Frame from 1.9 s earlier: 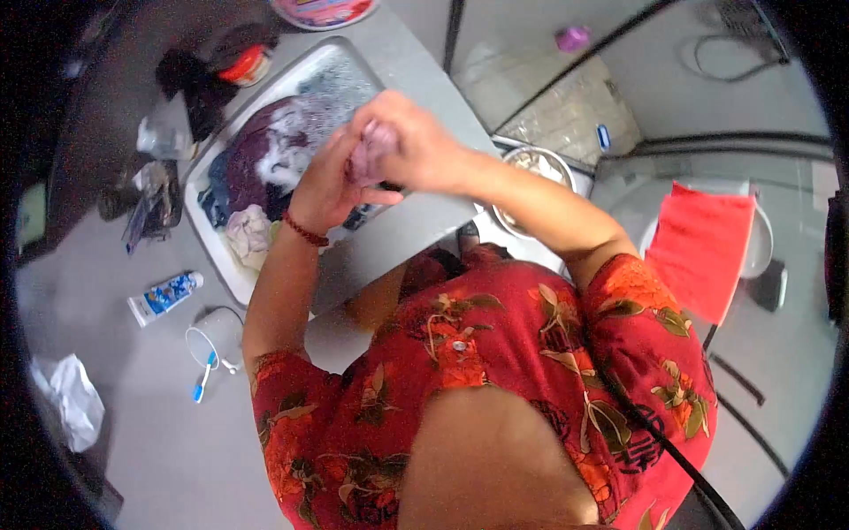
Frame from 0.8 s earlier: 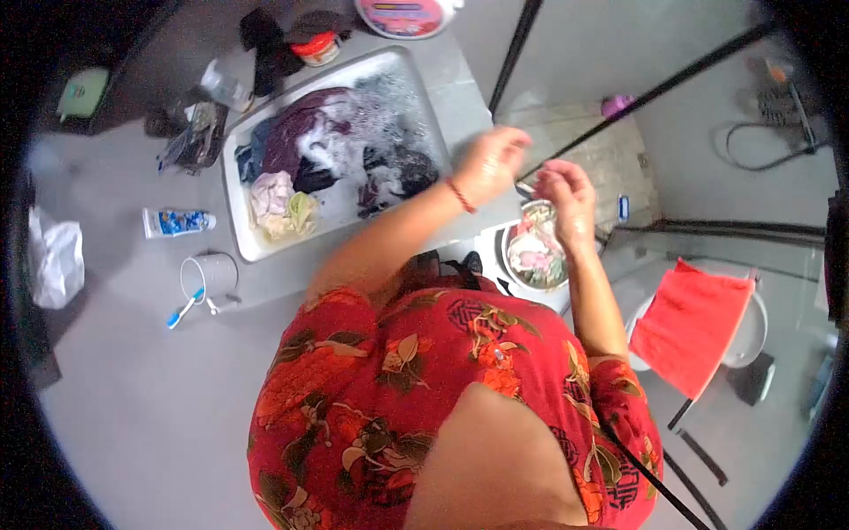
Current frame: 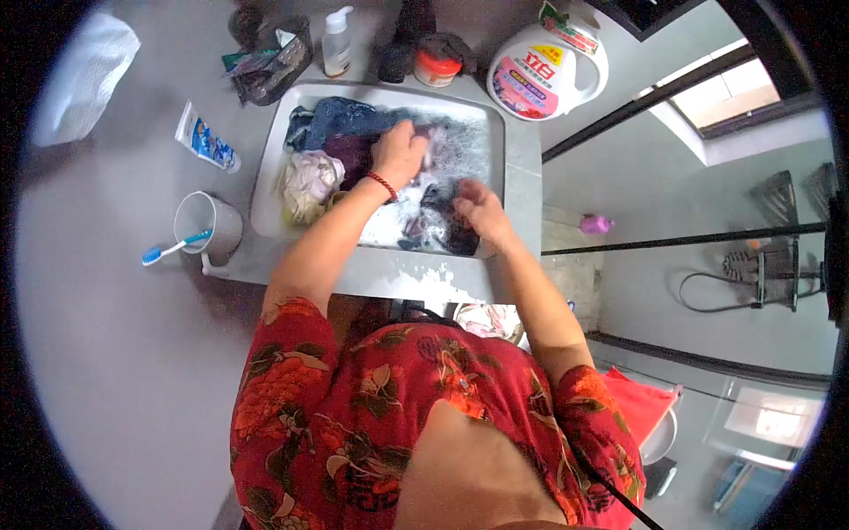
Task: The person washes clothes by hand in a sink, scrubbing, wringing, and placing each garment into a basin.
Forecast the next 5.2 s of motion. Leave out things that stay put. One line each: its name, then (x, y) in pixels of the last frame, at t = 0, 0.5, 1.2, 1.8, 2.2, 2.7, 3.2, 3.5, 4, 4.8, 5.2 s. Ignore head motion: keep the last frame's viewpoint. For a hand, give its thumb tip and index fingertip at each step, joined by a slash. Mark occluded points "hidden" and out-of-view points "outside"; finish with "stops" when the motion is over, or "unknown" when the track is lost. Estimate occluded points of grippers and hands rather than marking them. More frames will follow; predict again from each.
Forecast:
dark purple garment: (371, 152) (514, 143) (444, 163) (436, 154) (477, 153) (435, 146) (428, 156) (460, 178) (444, 151) (445, 173) (482, 155)
left hand: (419, 138)/(411, 138) (535, 91)/(510, 93) (419, 137)/(404, 113) (409, 167)/(415, 156) (505, 179)/(502, 161) (409, 127)/(404, 116) (406, 166)/(405, 148) (468, 154)/(465, 150) (413, 126)/(417, 111) (413, 151)/(425, 139) (481, 163)/(488, 143)
right hand: (454, 203)/(458, 185) (489, 129)/(479, 118) (480, 148)/(490, 134) (442, 171)/(443, 149) (478, 152)/(467, 152) (454, 153)/(468, 136) (435, 180)/(432, 151) (472, 139)/(444, 144) (464, 134)/(448, 136) (449, 159)/(443, 152) (471, 135)/(447, 135)

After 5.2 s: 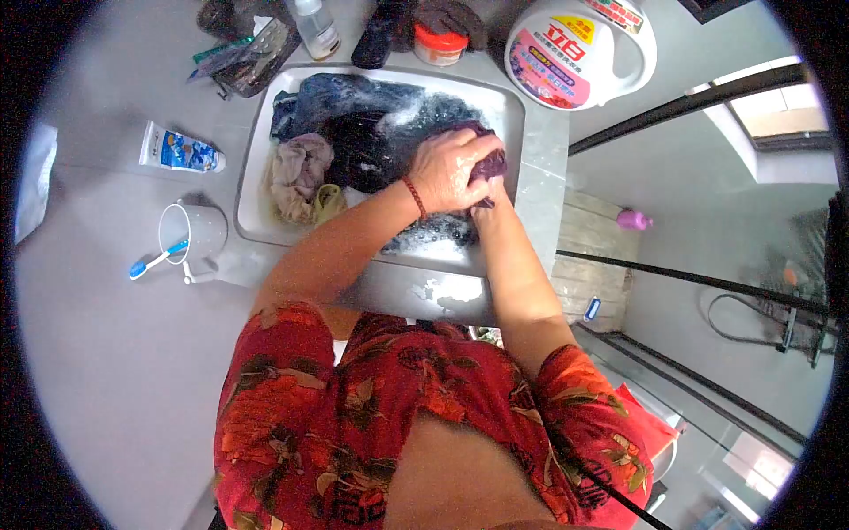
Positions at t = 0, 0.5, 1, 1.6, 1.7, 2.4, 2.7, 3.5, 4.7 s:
dark purple garment: (480, 159) (428, 140) (442, 172) (446, 162) (439, 156) (437, 165) (423, 152) (434, 163) (451, 95)
left hand: (481, 166)/(491, 141) (396, 122)/(401, 96) (409, 152)/(425, 130) (430, 131)/(434, 106) (417, 127)/(414, 108) (411, 144)/(416, 138) (390, 120)/(404, 105) (397, 155)/(401, 121) (409, 95)/(413, 62)
right hand: (479, 126)/(450, 125) (466, 127)/(466, 122) (445, 150)/(450, 133) (470, 126)/(446, 124) (474, 125)/(453, 120) (433, 168)/(442, 146) (445, 143)/(454, 119) (451, 144)/(461, 129) (505, 122)/(505, 80)

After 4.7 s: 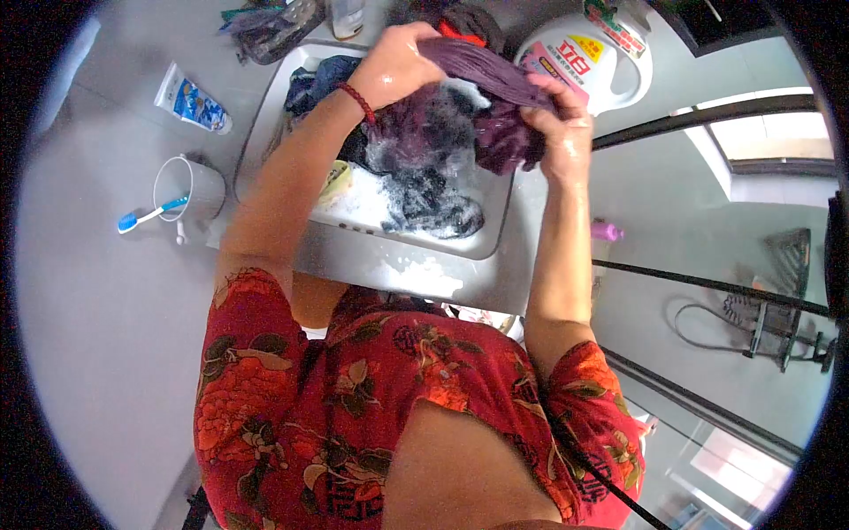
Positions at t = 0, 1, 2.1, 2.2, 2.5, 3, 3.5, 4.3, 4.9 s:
dark purple garment: (480, 86) (492, 137) (444, 144) (444, 144) (464, 149) (451, 152) (400, 139) (414, 125) (351, 156)
left hand: (442, 80)/(448, 52) (473, 149)/(493, 119) (436, 125)/(427, 104) (437, 128)/(413, 89) (423, 83)/(438, 89) (428, 90)/(424, 78) (432, 114)/(431, 101) (435, 120)/(431, 104) (416, 108)/(426, 103)
right hand: (524, 116)/(529, 81) (515, 106)/(476, 103) (406, 176)/(434, 148) (406, 172)/(440, 146) (483, 143)/(445, 151) (494, 141)/(449, 143) (414, 173)/(446, 151) (475, 130)/(460, 132) (384, 168)/(393, 153)

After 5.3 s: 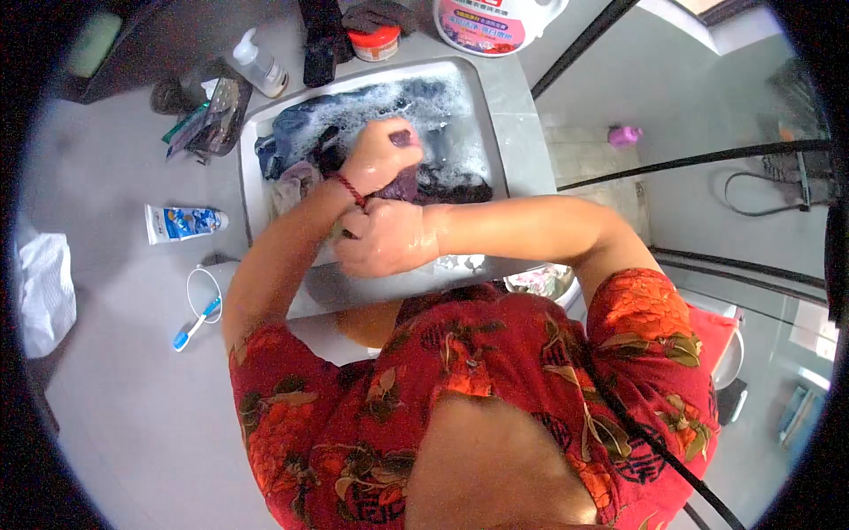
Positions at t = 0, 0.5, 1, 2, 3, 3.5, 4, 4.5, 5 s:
dark purple garment: (394, 183) (439, 141) (508, 170) (538, 268) stops
black garment: (454, 189) (454, 189) (454, 189) (454, 189) (438, 182) (445, 153) (430, 152) (467, 142) (435, 149)
left hand: (415, 151)/(411, 144) (390, 137)/(397, 131) (548, 220)/(586, 189) (617, 302)/(619, 292) (424, 187)/(428, 166) (478, 163)/(473, 140) (414, 154)/(401, 144) (465, 151)/(457, 135) (410, 168)/(406, 145)
right hand: (369, 262)/(367, 253) (463, 97)/(463, 89) (632, 230)/(611, 211) (617, 321)/(611, 319) (429, 196)/(428, 173) (460, 135)/(441, 138) (445, 143)/(445, 143) (460, 128)/(445, 139) (447, 155)/(458, 137)

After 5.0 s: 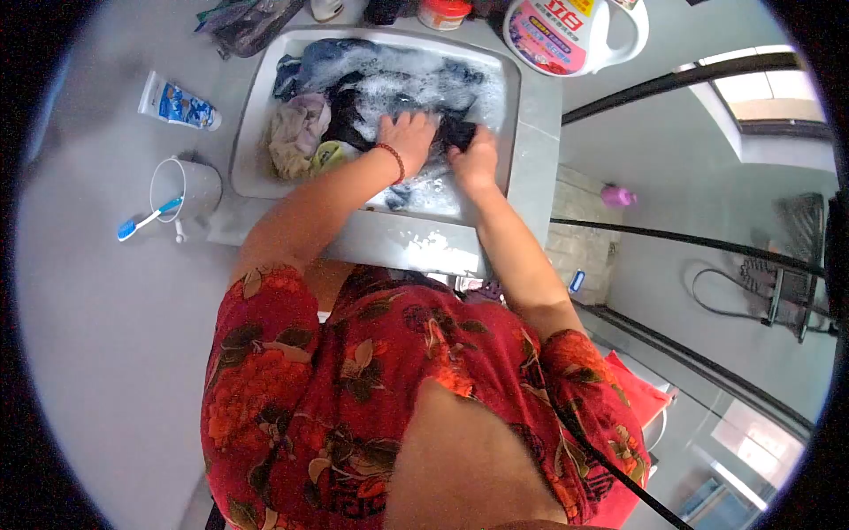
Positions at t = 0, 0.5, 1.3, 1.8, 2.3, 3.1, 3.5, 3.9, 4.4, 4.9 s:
black garment: (452, 132) (428, 125) (408, 127) (461, 117) (442, 109) (478, 122) (457, 107) (452, 110) (441, 125) (456, 131)
left hand: (421, 140)/(426, 118) (399, 94)/(410, 85) (448, 66)/(428, 69) (442, 151)/(446, 128) (434, 71)/(447, 49) (408, 131)/(403, 122) (371, 80)/(366, 73) (351, 103)/(348, 87) (406, 138)/(413, 119) (419, 125)/(416, 112)
right hand: (461, 143)/(478, 130) (470, 138)/(477, 120) (448, 121)/(466, 69) (496, 94)/(488, 83) (510, 118)/(509, 74) (568, 81)/(546, 71) (574, 83)/(551, 72) (578, 91)/(557, 81) (438, 169)/(441, 161) (491, 103)/(485, 107)

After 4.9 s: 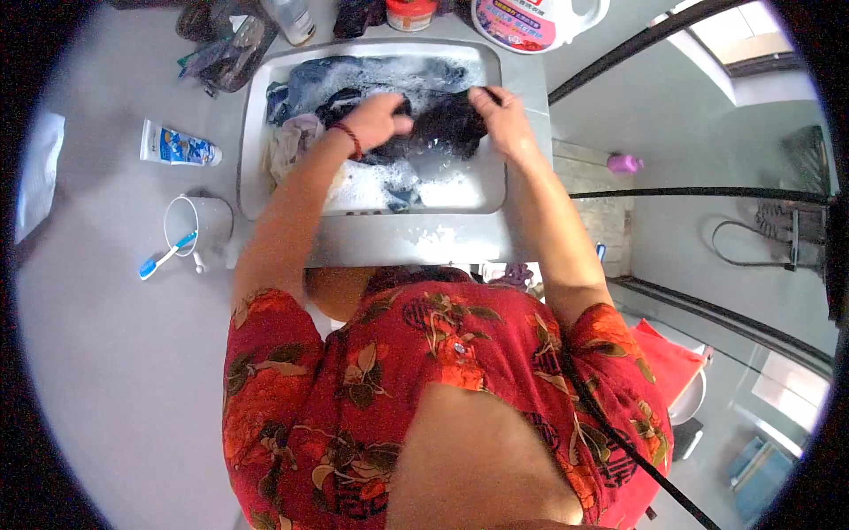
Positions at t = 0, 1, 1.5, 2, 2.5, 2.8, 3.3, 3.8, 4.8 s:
black garment: (443, 125) (432, 101) (432, 113) (417, 105) (413, 112) (422, 118) (424, 112) (430, 107) (516, 158)
left hand: (408, 125)/(404, 113) (429, 88)/(433, 67) (446, 140)/(431, 84) (427, 86)/(429, 91) (383, 76)/(417, 61) (419, 88)/(409, 77) (418, 73)/(405, 65) (402, 84)/(424, 87) (512, 141)/(523, 145)
right hand: (471, 91)/(467, 97) (439, 118)/(445, 86) (439, 116)/(439, 95) (418, 122)/(427, 92) (425, 121)/(411, 128) (403, 138)/(410, 142) (446, 93)/(419, 108) (435, 78)/(439, 72) (520, 151)/(525, 130)

